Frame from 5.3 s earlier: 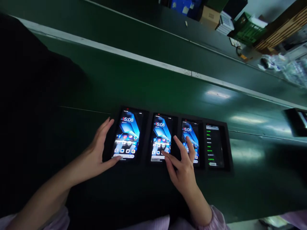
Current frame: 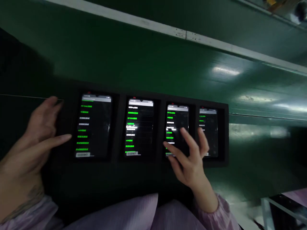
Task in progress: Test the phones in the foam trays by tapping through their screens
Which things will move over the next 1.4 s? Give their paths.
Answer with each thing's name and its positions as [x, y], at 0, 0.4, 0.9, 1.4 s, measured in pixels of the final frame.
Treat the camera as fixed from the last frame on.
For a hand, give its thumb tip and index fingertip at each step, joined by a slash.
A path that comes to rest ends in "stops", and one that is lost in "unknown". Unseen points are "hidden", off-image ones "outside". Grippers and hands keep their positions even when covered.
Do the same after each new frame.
left hand: [75, 137]/[53, 97] [73, 139]/[54, 98] [68, 137]/[55, 97] [79, 141]/[56, 98]
right hand: [171, 151]/[164, 142] [146, 152]/[142, 138] [141, 156]/[137, 146] [179, 159]/[163, 150]

